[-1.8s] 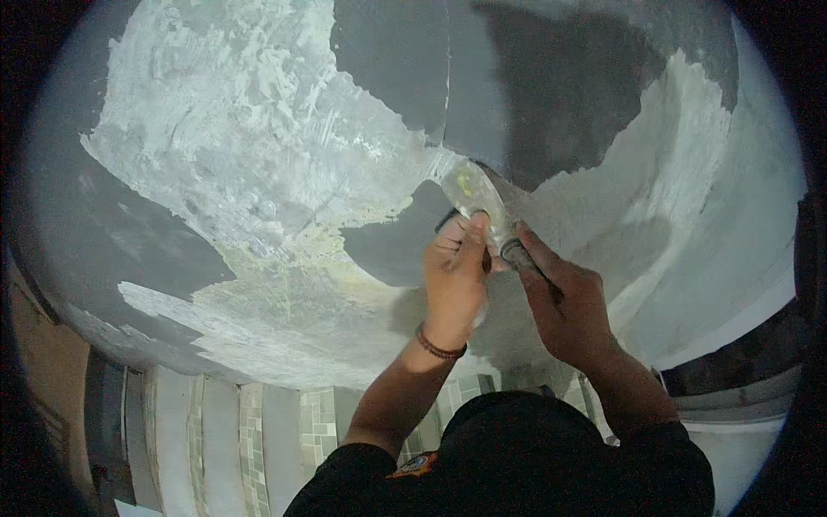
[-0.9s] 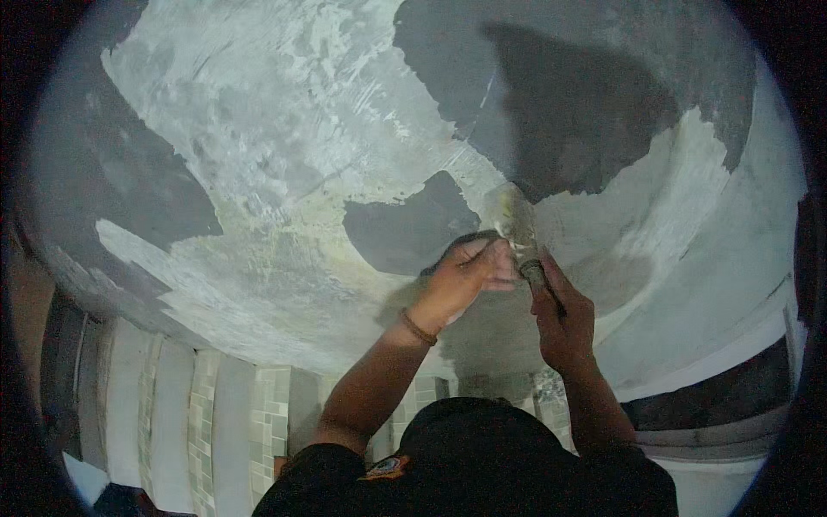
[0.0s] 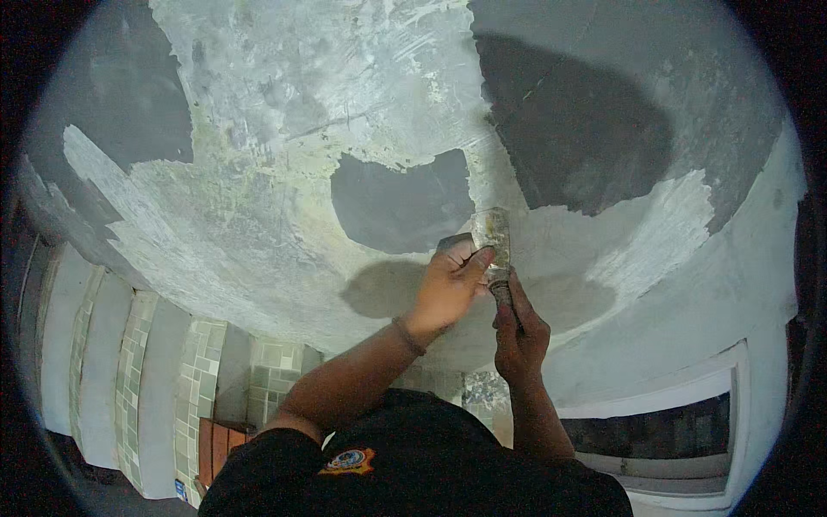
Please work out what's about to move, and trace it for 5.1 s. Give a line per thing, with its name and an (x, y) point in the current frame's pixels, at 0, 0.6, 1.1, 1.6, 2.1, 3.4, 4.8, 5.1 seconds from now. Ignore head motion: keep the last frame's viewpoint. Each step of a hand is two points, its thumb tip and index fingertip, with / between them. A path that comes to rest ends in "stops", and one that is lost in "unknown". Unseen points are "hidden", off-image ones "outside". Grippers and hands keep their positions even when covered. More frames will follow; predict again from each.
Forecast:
metal paint scraper: (498, 268) (498, 264) (498, 262) (500, 265) (496, 257) (491, 260) (493, 241) (494, 239)
left hand: (488, 253)/(495, 262) (487, 246)/(496, 257) (489, 241)/(492, 259) (489, 241)/(496, 252) (485, 240)/(496, 249) (479, 233)/(490, 249) (483, 220)/(490, 239) (484, 217)/(493, 229)
right hand: (503, 305)/(510, 275) (503, 302)/(511, 270) (503, 295)/(508, 267) (501, 298)/(509, 266) (502, 297)/(506, 262) (497, 297)/(503, 256) (500, 289)/(509, 250) (497, 287)/(505, 249)

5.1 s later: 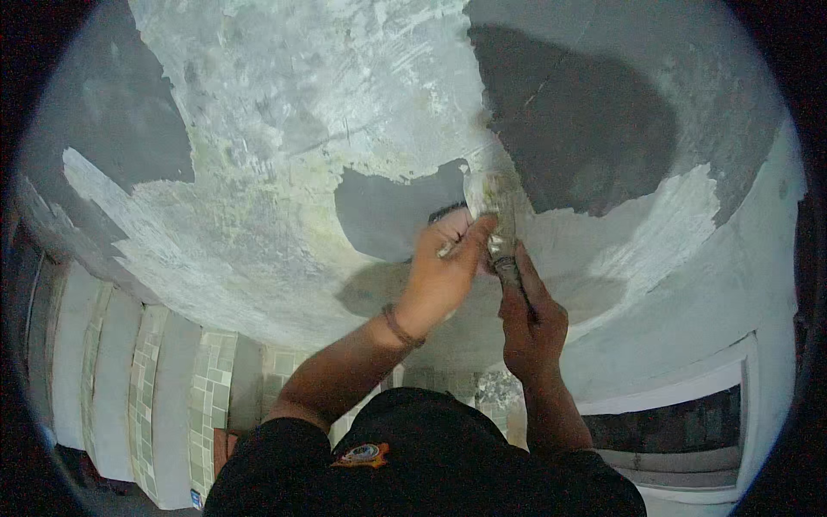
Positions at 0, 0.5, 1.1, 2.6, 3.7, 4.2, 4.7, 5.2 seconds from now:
metal paint scraper: (501, 244) (501, 231) (503, 234) (536, 248) (532, 279) (541, 294) (548, 337) (492, 294)
left hand: (490, 224)/(500, 235) (487, 213)/(496, 236) (486, 210)/(503, 226) (473, 250)/(478, 231) (457, 185)/(487, 124) (426, 234)/(458, 186) (438, 200)/(454, 156) (447, 273)/(452, 251)
right hand: (507, 293)/(513, 253) (511, 283)/(522, 240) (514, 282)/(520, 243) (538, 289)/(549, 255) (531, 320)/(543, 288) (535, 331)/(550, 298) (540, 374)/(559, 342) (496, 337)/(504, 302)

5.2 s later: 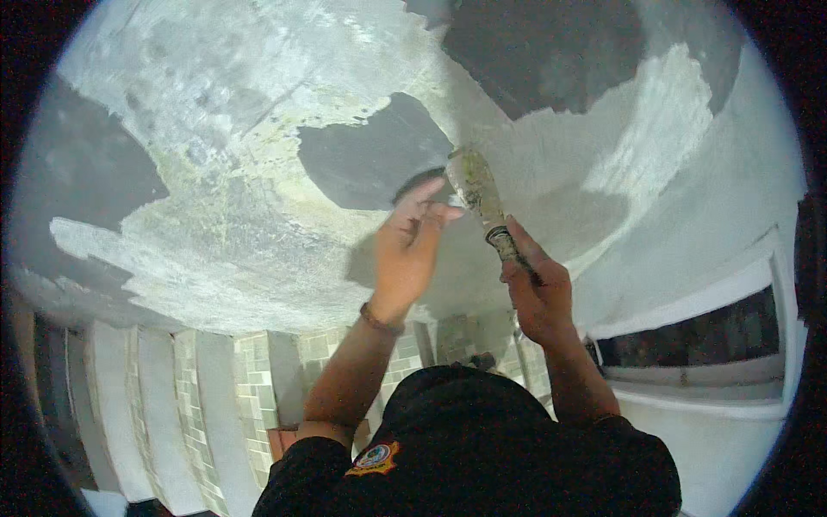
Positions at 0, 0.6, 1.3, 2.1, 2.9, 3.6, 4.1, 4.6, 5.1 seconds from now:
metal paint scraper: (492, 220) (490, 209) (493, 196) (490, 190) (496, 180) (495, 185) (494, 180) (488, 164) (486, 167)
left hand: (438, 207)/(439, 185) (462, 192)/(479, 195) (471, 177)/(500, 186) (479, 187)/(484, 177) (478, 172)/(495, 182) (475, 171)/(494, 179) (482, 169)/(494, 168) (474, 160)/(496, 165) (468, 159)/(498, 162)
right hand: (507, 264)/(507, 225) (502, 253)/(504, 213) (506, 231)/(507, 196) (509, 243)/(502, 202) (519, 230)/(506, 193) (514, 226)/(507, 190) (512, 226)/(501, 189) stops

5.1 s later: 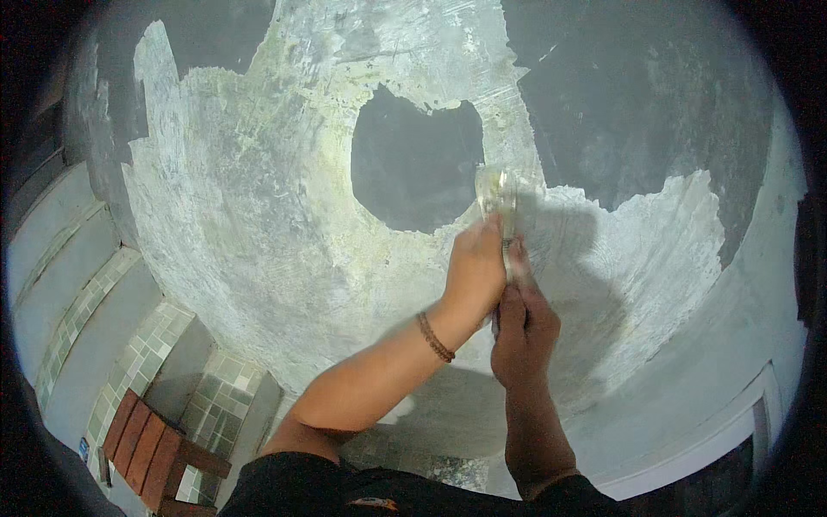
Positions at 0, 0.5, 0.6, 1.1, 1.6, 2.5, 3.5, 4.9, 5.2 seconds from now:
metal paint scraper: (505, 230) (506, 233) (508, 228) (506, 227) (506, 223) (506, 227) (509, 188) (506, 173) (505, 176)
left hand: (492, 213)/(515, 238) (493, 215)/(511, 237) (494, 214)/(518, 233) (491, 205)/(517, 233) (494, 192)/(515, 221) (491, 203)/(516, 228) (495, 181)/(512, 205) (492, 152)/(511, 182) (492, 156)/(511, 186)
right hand: (511, 296)/(514, 254) (514, 289)/(516, 246) (513, 289)/(516, 247) (509, 281)/(513, 239) (509, 274)/(513, 230) (509, 285)/(514, 241) (516, 260)/(521, 216) (522, 230)/(518, 185) (519, 233)/(515, 189)

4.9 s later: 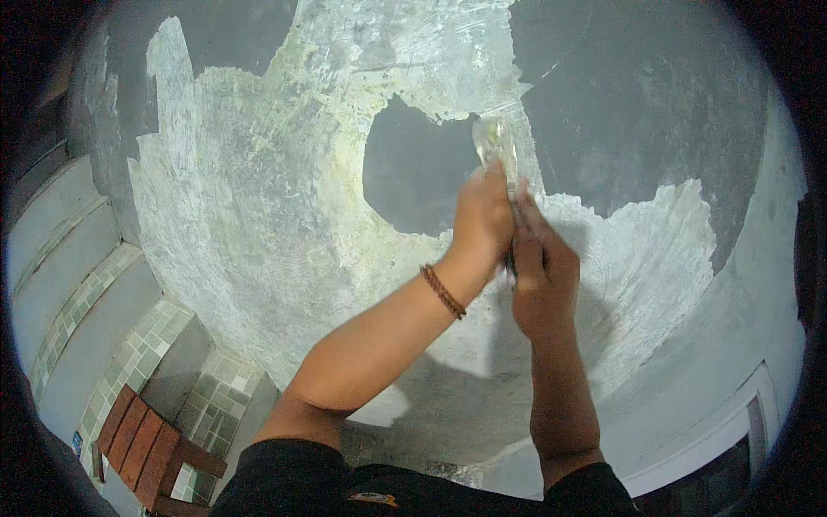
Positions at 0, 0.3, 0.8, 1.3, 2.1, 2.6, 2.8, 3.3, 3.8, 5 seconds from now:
metal paint scraper: (508, 181) (507, 184) (580, 238) (572, 231) (564, 178) (543, 167) (555, 162) (549, 133) (567, 109) (496, 83)
left hand: (495, 161)/(512, 190) (495, 165)/(512, 193) (502, 195)/(518, 147) (446, 181)/(451, 122) (446, 186)/(454, 127) stops
right hand: (522, 234)/(519, 192) (519, 236)/(516, 195) (579, 292)/(585, 258) (576, 284)/(587, 240) (591, 214)/(578, 175) (582, 205)/(564, 170) (588, 199)/(569, 163) (590, 166)/(571, 127) (606, 63)/(619, 43) outside

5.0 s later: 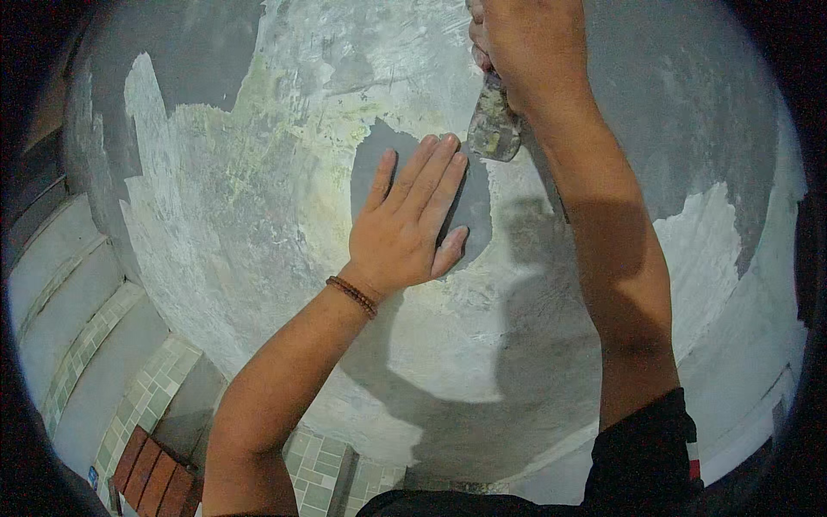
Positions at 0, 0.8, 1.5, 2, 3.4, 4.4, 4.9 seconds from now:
metal paint scraper: (499, 93) (518, 92) (521, 97) (514, 103) (496, 79) (481, 63) (472, 59)

